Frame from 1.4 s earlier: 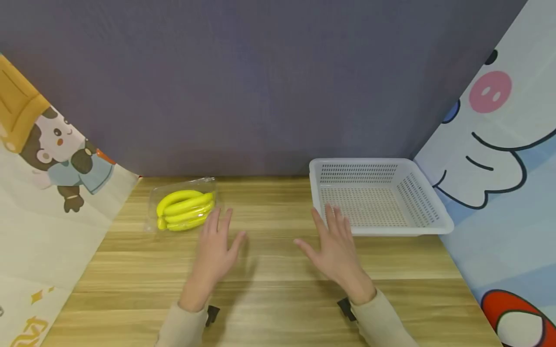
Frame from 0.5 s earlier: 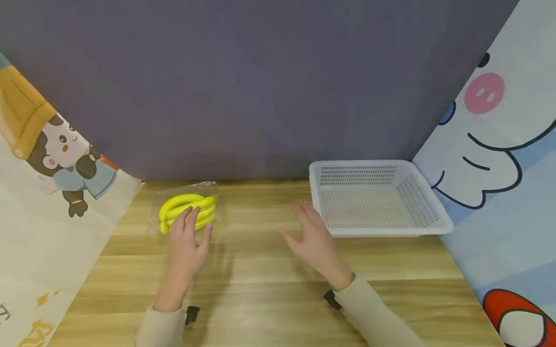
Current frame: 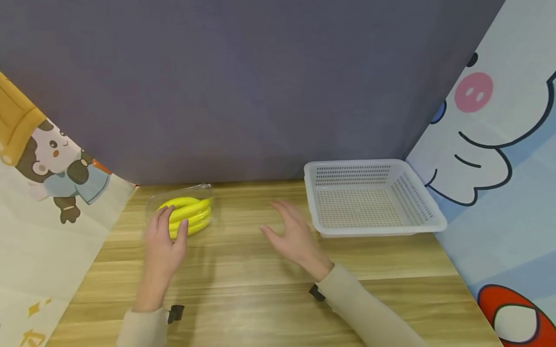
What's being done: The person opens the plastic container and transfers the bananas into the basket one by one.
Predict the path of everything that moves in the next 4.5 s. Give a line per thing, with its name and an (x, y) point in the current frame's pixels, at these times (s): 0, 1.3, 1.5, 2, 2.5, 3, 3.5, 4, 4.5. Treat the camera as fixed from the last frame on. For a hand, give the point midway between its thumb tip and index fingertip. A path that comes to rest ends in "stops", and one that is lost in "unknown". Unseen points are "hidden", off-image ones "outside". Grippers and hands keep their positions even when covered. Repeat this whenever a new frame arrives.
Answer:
clear plastic clamshell container: (182, 210) (182, 210) (182, 210) (182, 210) (182, 210) (181, 211) (184, 211) (190, 213) (197, 215)
bunch of yellow bananas: (189, 217) (189, 217) (189, 217) (189, 217) (189, 217) (187, 219) (190, 220) (195, 221) (201, 223)
single yellow banana: (177, 201) (177, 201) (177, 201) (177, 201) (177, 201) (174, 202) (176, 202) (182, 203) (188, 204)
left hand: (180, 216) (157, 216) (155, 217) (152, 222) (151, 222) (153, 221) (156, 221) (161, 223) (167, 224)
right hand: (268, 215) (237, 211) (235, 212) (233, 212) (230, 214) (231, 214) (226, 216) stops

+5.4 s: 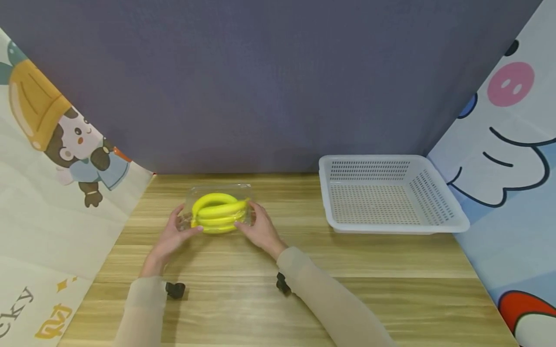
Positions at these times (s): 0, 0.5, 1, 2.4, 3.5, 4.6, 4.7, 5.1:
clear plastic clamshell container: (218, 208) (221, 210) (226, 210) (251, 213) (270, 220) (278, 229) stops
bunch of yellow bananas: (221, 217) (225, 219) (230, 219) (255, 221) (273, 229) (281, 239) stops
single yellow banana: (210, 198) (214, 198) (220, 198) (244, 200) (262, 206) (270, 215) stops
left hand: (190, 216) (194, 216) (201, 217) (226, 220) (245, 227) (253, 237) stops
right hand: (243, 212) (248, 213) (253, 213) (279, 216) (299, 225) (310, 237) (311, 238) (312, 242)

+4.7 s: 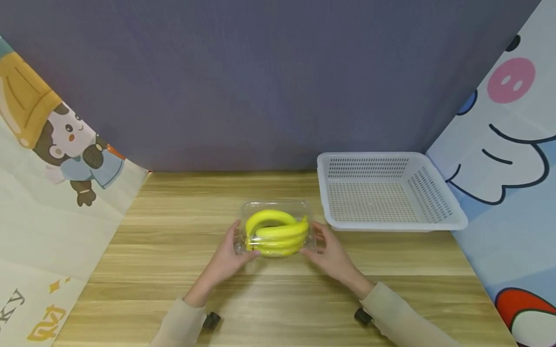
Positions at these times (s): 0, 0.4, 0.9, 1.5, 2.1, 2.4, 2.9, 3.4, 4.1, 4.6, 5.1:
right hand: (309, 237) (310, 241) (303, 245) (290, 243) (288, 243) (288, 243) (290, 242) (291, 240) (291, 236) (290, 233) (290, 230)

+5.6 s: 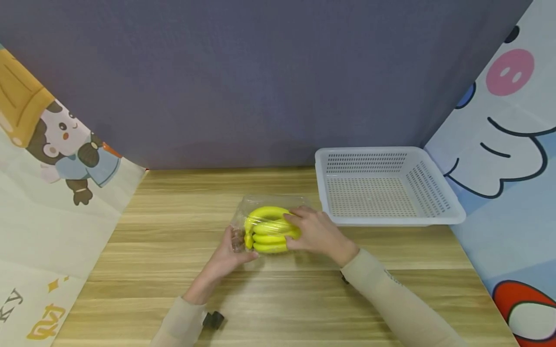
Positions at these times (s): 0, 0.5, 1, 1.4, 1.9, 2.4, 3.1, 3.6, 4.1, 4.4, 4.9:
right hand: (287, 228) (287, 227) (287, 223) (288, 219) (290, 212) (292, 206) (298, 197) (302, 191) (308, 184) (311, 179) (316, 173)

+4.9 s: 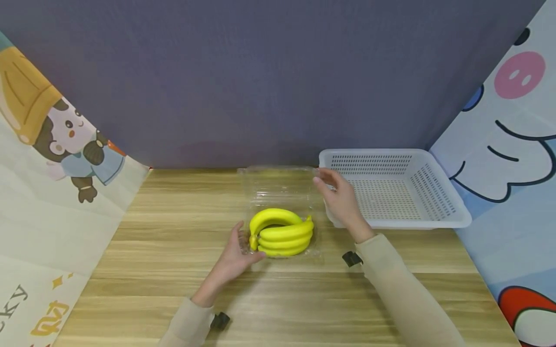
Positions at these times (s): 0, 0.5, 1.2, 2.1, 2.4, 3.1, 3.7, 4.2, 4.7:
right hand: (320, 175) (323, 174) (313, 182) (304, 196) (301, 202) (295, 214) (290, 226) (289, 231) (288, 234)

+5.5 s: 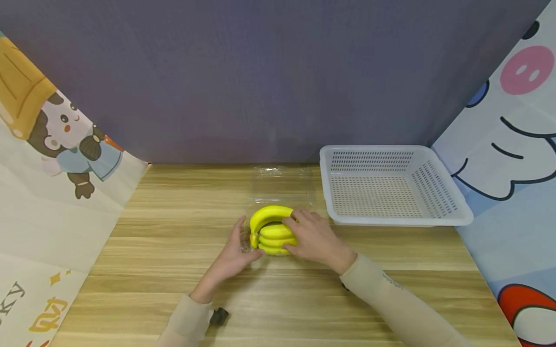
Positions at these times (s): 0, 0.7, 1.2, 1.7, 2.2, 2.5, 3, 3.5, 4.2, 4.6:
bunch of yellow bananas: (281, 239) (281, 239) (281, 238) (280, 236) (278, 232) (278, 231) (278, 229) (277, 226) (278, 221) (281, 216)
right hand: (286, 237) (285, 237) (285, 236) (285, 234) (284, 229) (284, 228) (285, 226) (284, 223) (285, 219) (290, 213)

